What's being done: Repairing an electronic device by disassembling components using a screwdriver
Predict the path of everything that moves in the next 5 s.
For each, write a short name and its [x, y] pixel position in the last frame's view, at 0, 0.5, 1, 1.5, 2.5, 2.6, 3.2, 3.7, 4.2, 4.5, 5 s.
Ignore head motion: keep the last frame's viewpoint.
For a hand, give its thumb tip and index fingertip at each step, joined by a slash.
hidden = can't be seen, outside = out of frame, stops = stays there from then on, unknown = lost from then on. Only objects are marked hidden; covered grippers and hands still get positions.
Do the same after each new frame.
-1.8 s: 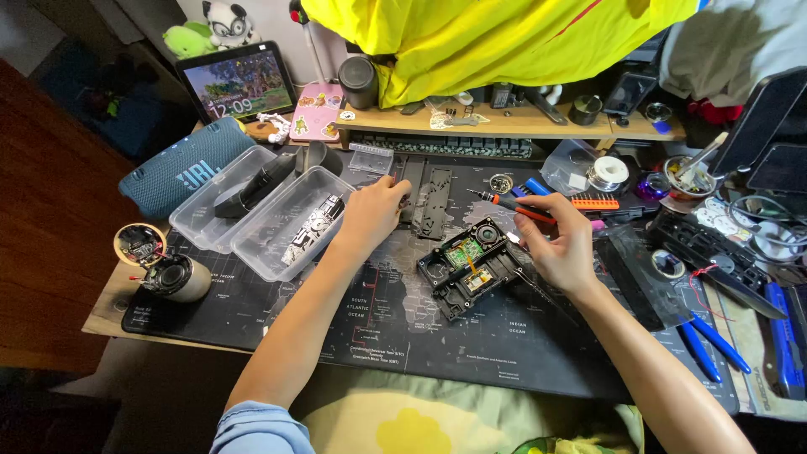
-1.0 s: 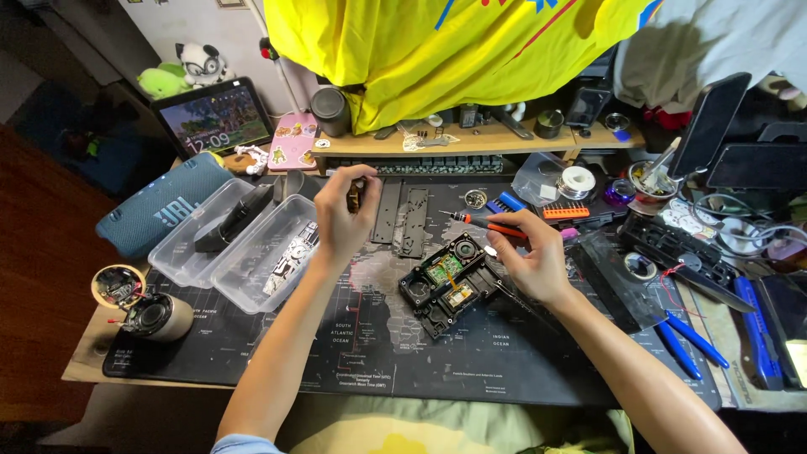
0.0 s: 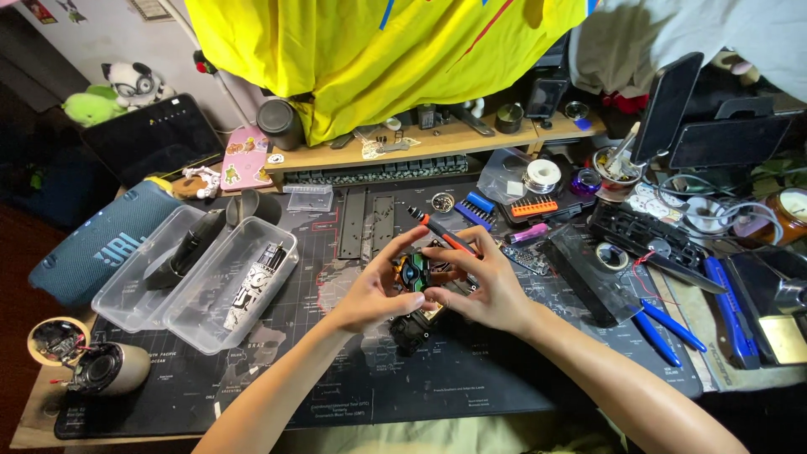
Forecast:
orange and black screwdriver: [444, 235] [446, 228] [450, 222] [445, 228] [468, 197] [469, 195] [456, 224] [452, 222] [459, 221] [463, 215] [456, 214]
small black module with green circuit board: [414, 271] [416, 270] [421, 273] [423, 278] [413, 271] [412, 267] [406, 298] [361, 243] [359, 213] [358, 196] [412, 260]
small black plastic piece: hidden hidden hidden hidden [468, 233] [477, 228] hidden hidden hidden hidden [357, 201]
left hand: [425, 302]/[427, 223] [432, 297]/[430, 246] [436, 305]/[427, 248] [432, 304]/[433, 256] [426, 297]/[418, 249] [423, 294]/[416, 247] [418, 259]/[437, 260] [386, 235]/[387, 230] [355, 204]/[341, 199] [379, 193]/[365, 190] [436, 289]/[436, 223]
right hand: [425, 293]/[427, 252] [429, 287]/[435, 253] [437, 285]/[443, 254] [438, 292]/[445, 261] [481, 245]/[463, 224] [495, 239]/[466, 221] [441, 279]/[443, 247] [441, 280]/[444, 243] [463, 261]/[448, 234] [461, 249]/[452, 233] [454, 253]/[447, 233]

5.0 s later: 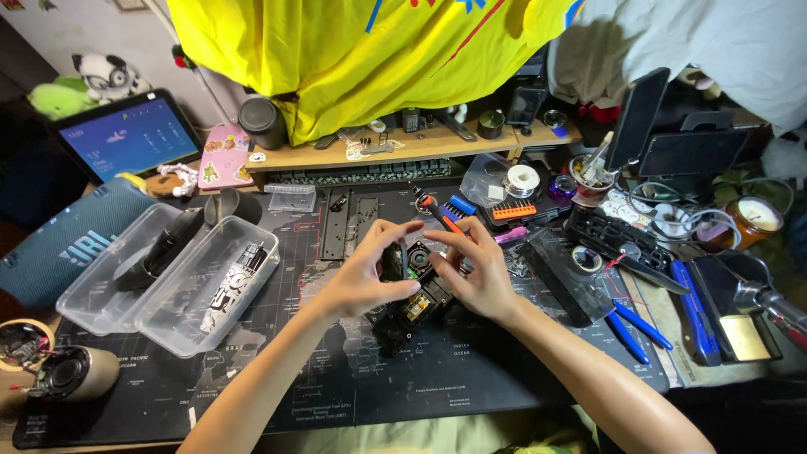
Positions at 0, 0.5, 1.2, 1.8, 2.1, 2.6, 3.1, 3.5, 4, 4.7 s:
orange and black screwdriver: [439, 216] [434, 221] [433, 244] [433, 249] [431, 240] [441, 225] [422, 225] [422, 224] [437, 214] [433, 212]
small black module with green circuit board: [395, 261] [408, 266] [404, 285] [403, 283] [404, 270] [412, 266] [408, 268] [408, 271] [414, 263] [416, 264]
left hand: [418, 290]/[419, 224] [429, 289]/[418, 230] [403, 312]/[424, 242] [407, 299]/[413, 261] [410, 283]/[410, 266] [419, 275]/[422, 264] [417, 280]/[416, 270] [416, 286]/[416, 276] [412, 276]/[413, 265] [410, 284]/[411, 270]
right hand: [437, 254]/[430, 234] [424, 271]/[426, 249] [420, 297]/[426, 274] [422, 291]/[427, 280] [423, 275]/[428, 271] [432, 263]/[435, 261] [419, 283]/[421, 254] [418, 291]/[416, 248] [422, 280]/[429, 240] [418, 281]/[428, 244]

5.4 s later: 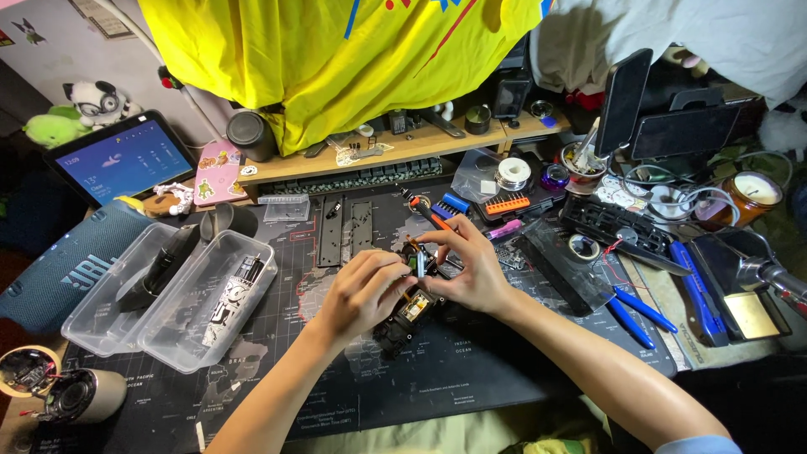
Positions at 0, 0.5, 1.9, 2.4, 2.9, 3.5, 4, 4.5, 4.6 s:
orange and black screwdriver: [426, 212] [426, 213] [428, 212] [431, 210] [442, 205] [441, 208] [440, 212] [444, 207] [446, 202]
left hand: [411, 274]/[412, 271] [409, 277]/[404, 275] [393, 266]/[393, 266] [380, 266]/[381, 264] [378, 268]/[371, 256] [399, 268]/[393, 238] [404, 268]/[404, 252] [405, 264]/[407, 249] [400, 261]/[404, 246]
right hand: [422, 274]/[423, 240] [416, 280]/[423, 242] [421, 277]/[426, 241] [420, 277]/[427, 238] [425, 273]/[434, 234] [423, 276]/[433, 236] [424, 281]/[432, 240] [422, 276]/[434, 236] [426, 267]/[436, 227]

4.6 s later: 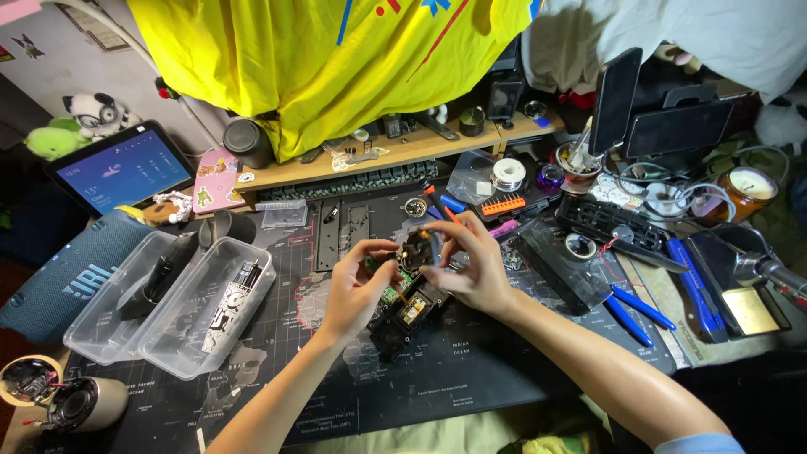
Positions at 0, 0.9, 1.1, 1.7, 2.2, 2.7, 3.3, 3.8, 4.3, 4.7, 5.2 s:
orange and black screwdriver: [439, 204] [422, 211] [421, 211] [420, 212] [413, 218] [408, 227] [409, 228] [406, 234] [403, 236] [403, 231] [407, 227]
small black module with green circuit board: [416, 252] [413, 255] [414, 255] [409, 254] [405, 256] [405, 257] [405, 255] [406, 263] [400, 267] [402, 260] [401, 256]
left hand: [395, 265]/[399, 250] [402, 265]/[412, 263] [401, 265]/[408, 260] [397, 264]/[397, 254] [391, 263]/[384, 255] [400, 267]/[387, 258] [393, 262]/[392, 245] [391, 263]/[397, 263] [374, 247]/[380, 249] [369, 244]/[373, 243] [383, 250]/[386, 253]
right hand: [421, 270]/[430, 230] [420, 272]/[421, 234] [420, 273]/[421, 234] [417, 272]/[415, 232] [411, 278]/[407, 236] [413, 267]/[403, 239] [413, 267]/[405, 243] [417, 269]/[405, 247] [417, 277]/[407, 258] [417, 273]/[408, 249] [419, 271]/[411, 246]

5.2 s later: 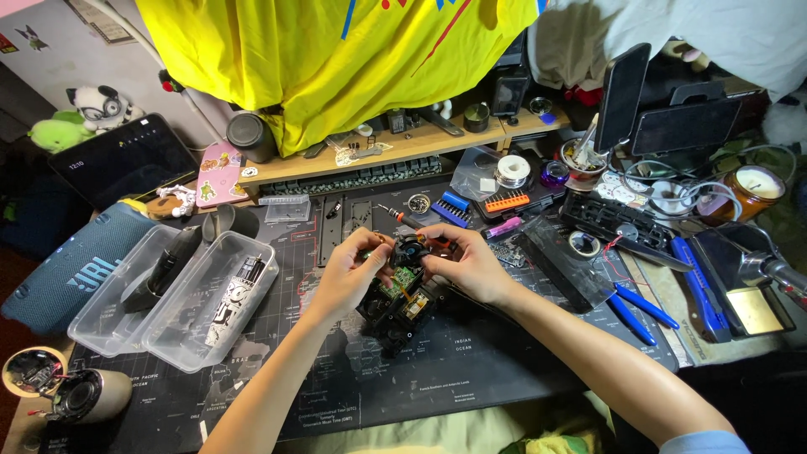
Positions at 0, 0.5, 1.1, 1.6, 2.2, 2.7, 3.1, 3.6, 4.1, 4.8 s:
orange and black screwdriver: [412, 223] [415, 223] [416, 222] [416, 224] [408, 229] [409, 231] [408, 230] [410, 230] [410, 227] [421, 207]
small black module with green circuit board: [406, 252] [406, 251] [414, 254] [415, 255] [413, 260] [415, 264] [416, 265] [420, 266] [419, 266] [428, 251]
left hand: [388, 246]/[391, 249] [386, 241]/[392, 249] [395, 250]/[398, 253] [407, 253]/[409, 250] [393, 250]/[398, 255] [396, 254]/[395, 260] [396, 254]/[396, 260] [399, 255]/[399, 263] [400, 254]/[402, 258] [388, 250]/[400, 239]
right hand: [424, 267]/[416, 243] [421, 266]/[416, 239] [410, 270]/[412, 238] [409, 267]/[412, 241] [403, 276]/[404, 246] [407, 278]/[406, 253] [406, 273]/[405, 252] [409, 274]/[407, 252] [411, 272]/[409, 255] [423, 250]/[423, 235]

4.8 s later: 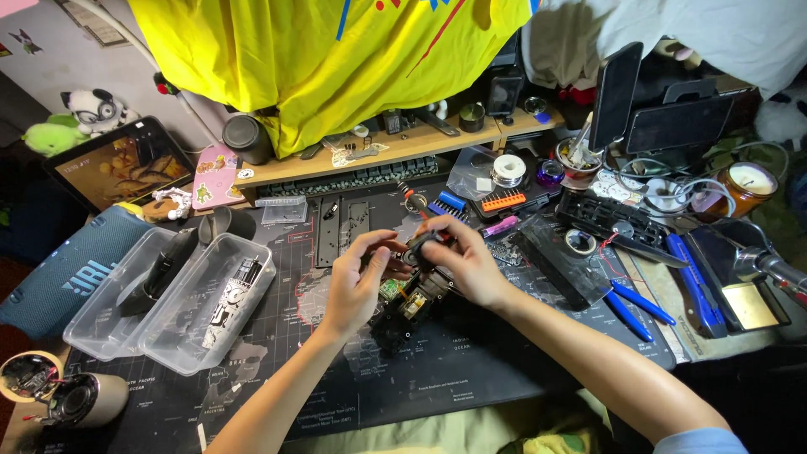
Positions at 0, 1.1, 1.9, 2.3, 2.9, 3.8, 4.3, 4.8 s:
orange and black screwdriver: [419, 206] [428, 208] [435, 214] [433, 212] [433, 213] [432, 213] [430, 217] [425, 223]
small black module with green circuit board: [426, 250] [465, 226] [475, 225] [475, 227] [475, 228] [469, 239] [433, 262] [429, 270]
left hand: [385, 249]/[397, 238] [377, 244]/[392, 235] [380, 245]/[395, 237] [379, 244]/[393, 237] [377, 244]/[391, 237] [385, 250]/[399, 247] [401, 262]/[414, 257] [427, 282]/[420, 264]
right hand: [421, 248]/[420, 233] [477, 205]/[436, 211] [486, 206]/[442, 219] [485, 206]/[443, 219] [485, 207]/[442, 221] [478, 215]/[435, 235] [408, 276]/[419, 252] [421, 281]/[413, 250]

